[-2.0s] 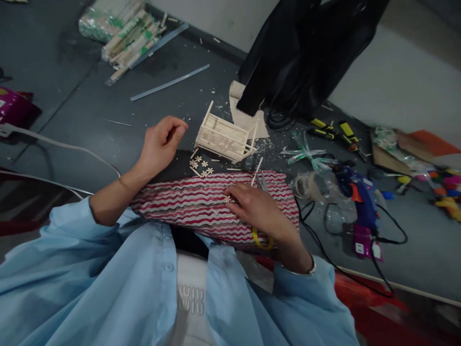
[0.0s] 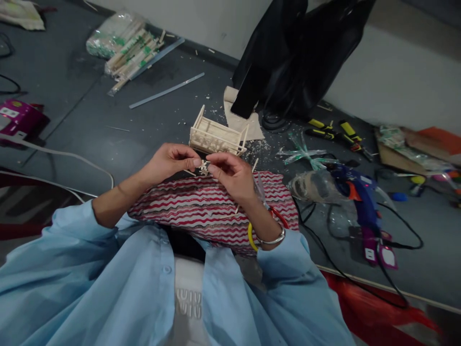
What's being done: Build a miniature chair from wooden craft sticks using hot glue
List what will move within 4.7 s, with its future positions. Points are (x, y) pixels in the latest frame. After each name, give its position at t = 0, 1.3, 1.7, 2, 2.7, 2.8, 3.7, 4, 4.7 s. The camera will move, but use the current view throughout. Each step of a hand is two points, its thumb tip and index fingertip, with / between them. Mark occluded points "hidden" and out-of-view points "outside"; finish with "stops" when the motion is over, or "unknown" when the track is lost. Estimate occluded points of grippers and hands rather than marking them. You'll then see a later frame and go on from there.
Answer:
small flower-shaped wooden ornament: (204, 165) (242, 148) stops
left hand: (206, 164)/(201, 164) (231, 156)/(252, 143) (232, 152)/(255, 137) (230, 153)/(257, 126) (227, 150)/(260, 126) (228, 148)/(257, 127) (229, 147)/(253, 128) (228, 147)/(253, 128) (228, 147)/(257, 125)
right hand: (206, 165)/(205, 161) (241, 156)/(239, 158) (241, 159)/(239, 160) (242, 157)/(239, 158) (241, 156)/(238, 161) stops

